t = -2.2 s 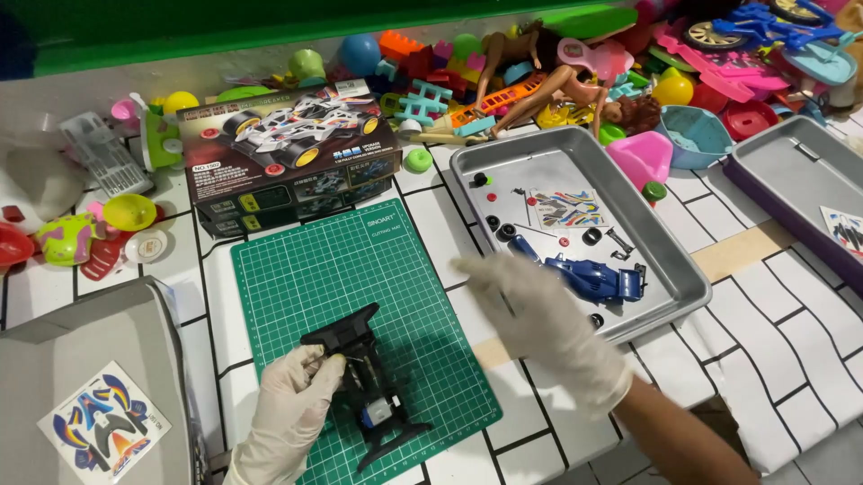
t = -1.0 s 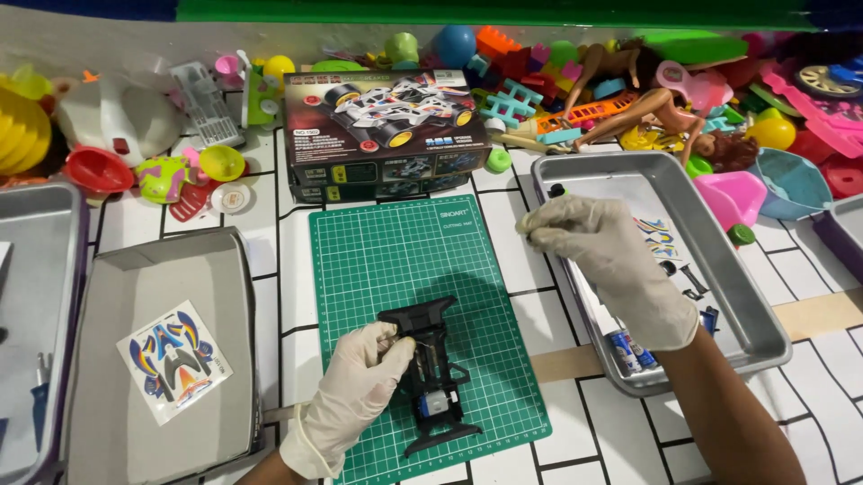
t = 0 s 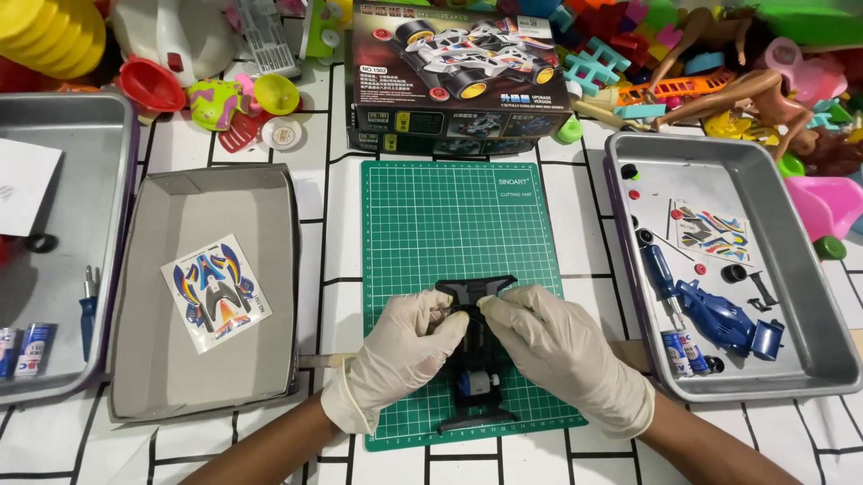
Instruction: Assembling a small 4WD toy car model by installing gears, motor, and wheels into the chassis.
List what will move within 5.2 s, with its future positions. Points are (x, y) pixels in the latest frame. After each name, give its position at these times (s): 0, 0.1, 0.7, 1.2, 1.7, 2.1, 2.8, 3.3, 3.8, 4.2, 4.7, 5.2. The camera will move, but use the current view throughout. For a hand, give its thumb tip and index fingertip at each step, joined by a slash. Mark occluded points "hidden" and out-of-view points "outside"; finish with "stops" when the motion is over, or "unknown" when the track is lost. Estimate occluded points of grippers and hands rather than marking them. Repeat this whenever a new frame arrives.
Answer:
black toy car chassis: (476, 354) (476, 354) (477, 352) (487, 357) (470, 338) (469, 338) (475, 335) (479, 338) stops
narrow black plastic clip: (762, 288) (762, 288) (762, 288) (762, 288) (762, 288) (762, 288) (767, 296) (785, 264) (583, 243) (535, 285) (534, 284) (480, 297)
left hand: (467, 314)/(439, 343) (467, 316)/(443, 345) (467, 314)/(479, 319) (470, 325)/(478, 328) (454, 306)/(453, 315) (452, 307)/(450, 317) (458, 307)/(455, 304) (462, 307)/(454, 308) (468, 306)/(474, 314) (461, 301)/(445, 325) (461, 303)/(450, 323) (459, 308)/(473, 315)
right hand: (492, 311)/(487, 303) (505, 313)/(495, 306) (493, 313)/(497, 256) (491, 316)/(473, 274) (615, 278)/(623, 218) (807, 309)/(787, 311) (780, 348)/(769, 323) (802, 271)/(796, 250) (609, 261)/(602, 241) (539, 305)/(546, 294) (552, 280)/(532, 265) (502, 313)/(490, 283)

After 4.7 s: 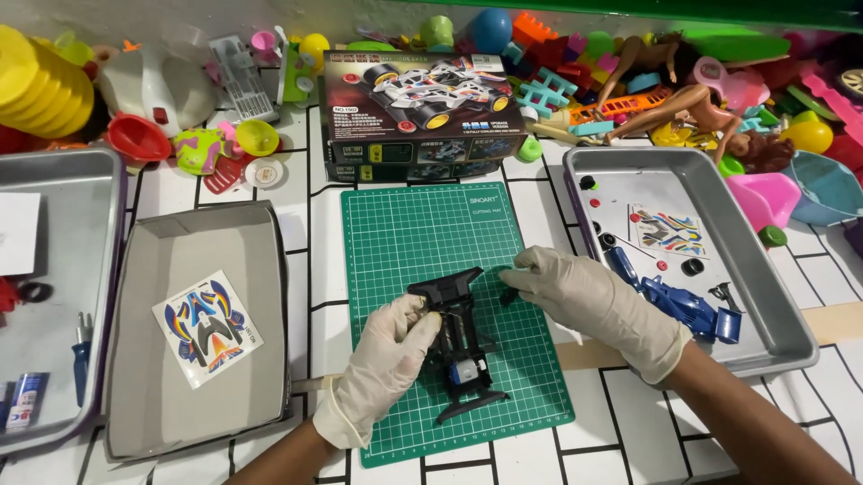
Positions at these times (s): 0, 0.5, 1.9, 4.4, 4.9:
narrow black plastic clip: (510, 294) (455, 308) hidden hidden hidden
left hand: (440, 315)/(431, 334) (437, 319)/(451, 324) (445, 319)/(416, 358) (430, 329)/(447, 301) (432, 325)/(433, 342)
right hand: (525, 288)/(505, 275) (480, 321)/(465, 293) (471, 317)/(514, 333) unknown

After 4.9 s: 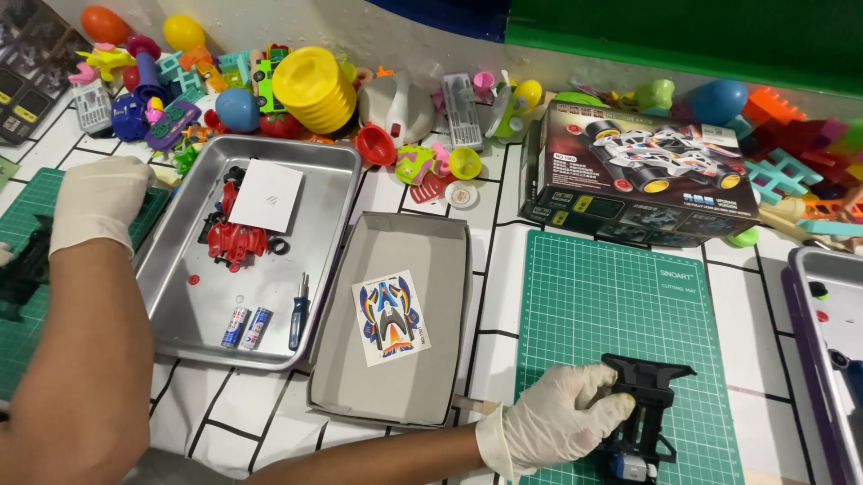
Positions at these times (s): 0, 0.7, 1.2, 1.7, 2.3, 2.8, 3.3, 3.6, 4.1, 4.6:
black toy car chassis: (638, 424) (637, 436) (618, 423) (607, 416) (612, 423) (619, 425) (605, 416) (597, 412) (597, 412) (605, 418)
blue-handled screwdriver: (854, 380) outside outside outside stops
left hand: (630, 398)/(625, 415) (631, 401)/(636, 402) (607, 390)/(613, 390) (591, 389)/(598, 381) (596, 387)/(588, 384) (604, 390)/(588, 395) (586, 382)/(589, 375) (576, 383)/(576, 368) (578, 384)/(577, 369) (589, 385)/(594, 376)

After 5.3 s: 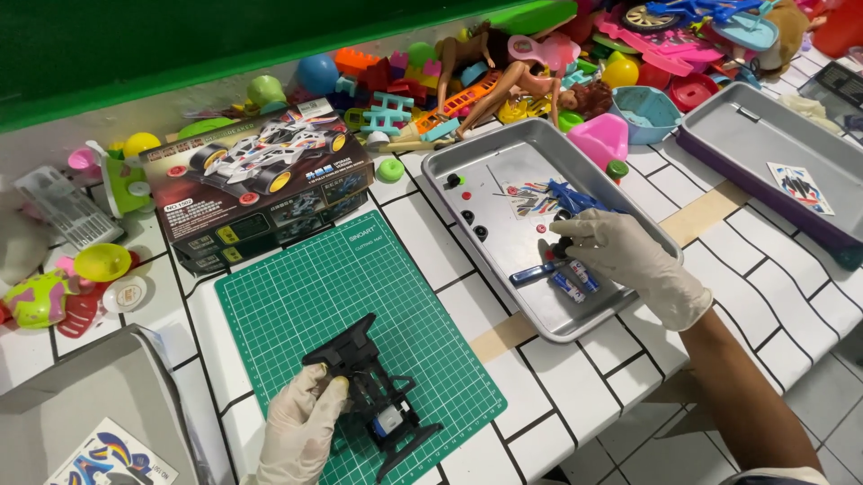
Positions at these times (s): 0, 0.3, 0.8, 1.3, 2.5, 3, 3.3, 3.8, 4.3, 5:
black toy car chassis: (372, 395) (372, 395) (372, 395) (374, 396) (370, 402) (363, 414) (359, 410) (351, 412) (372, 393) (374, 400)
small black wheel: (564, 244) (562, 248) (562, 249) (560, 253) (560, 256) (560, 252) (558, 253) (559, 262) (556, 241) (525, 242)
left hand: (341, 383)/(339, 372) (340, 384)/(338, 373) (342, 384)/(343, 380) (344, 384)/(343, 371) (340, 413)/(326, 381) (339, 409)/(329, 403) (324, 412)/(323, 417) (336, 406)/(325, 393) (343, 382)/(346, 371) (342, 389)/(340, 379)
right hand: (565, 253)/(551, 227) (566, 254)/(552, 238) (571, 255)/(554, 240) (565, 253)/(550, 244) (581, 257)/(559, 250) (572, 249)/(552, 237) (565, 251)/(552, 245) (579, 267)/(555, 260) (564, 247)/(532, 210) (498, 209)/(476, 198)

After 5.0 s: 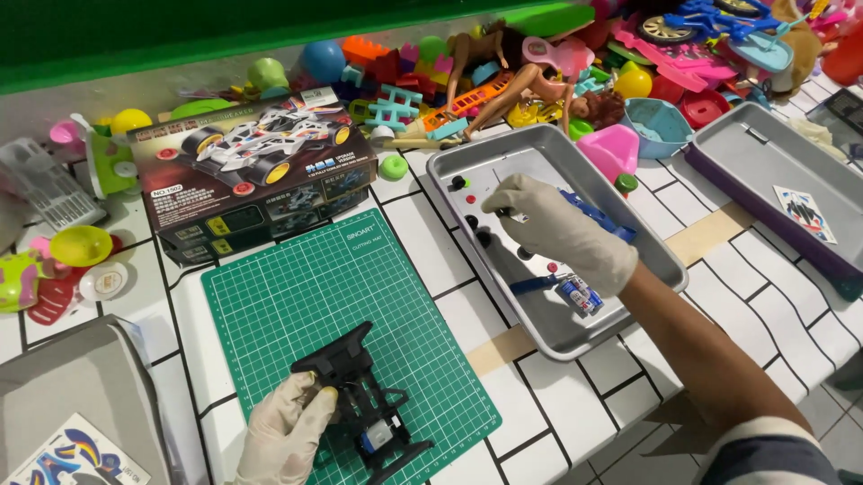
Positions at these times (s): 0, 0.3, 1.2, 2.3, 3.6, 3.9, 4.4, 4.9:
small black wheel: (457, 183) (464, 181) (500, 217) (500, 217) (500, 231) stops
left hand: (330, 393)/(329, 382) (328, 399)/(328, 387) (326, 399)/(330, 383) (318, 408)/(310, 385) (320, 402)/(314, 382) (327, 395)/(330, 390) (327, 395)/(328, 397) (326, 399)/(324, 386)
right hand: (504, 216)/(483, 203) (467, 184)/(450, 172) (515, 225)/(507, 210) (534, 227)/(531, 224) (524, 227)/(510, 229) (519, 224)/(516, 229) (522, 248)/(511, 242) (523, 246)/(508, 245)

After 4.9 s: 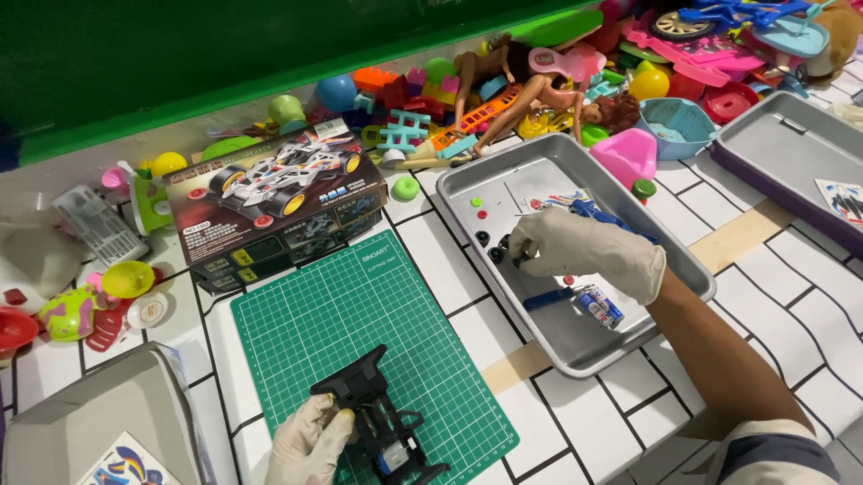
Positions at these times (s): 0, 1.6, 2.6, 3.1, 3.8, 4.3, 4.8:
left hand: (347, 418)/(345, 404) (352, 411)/(354, 398) (356, 422)/(357, 414) (352, 410)/(357, 392) (350, 407)/(356, 394) (341, 407)/(333, 382) (338, 401)/(293, 358)
right hand: (533, 260)/(519, 259) (527, 241)/(492, 249) (521, 255)/(507, 251) (519, 244)/(503, 231) (518, 253)/(508, 243) (524, 208)/(538, 212) (523, 196)/(526, 203)

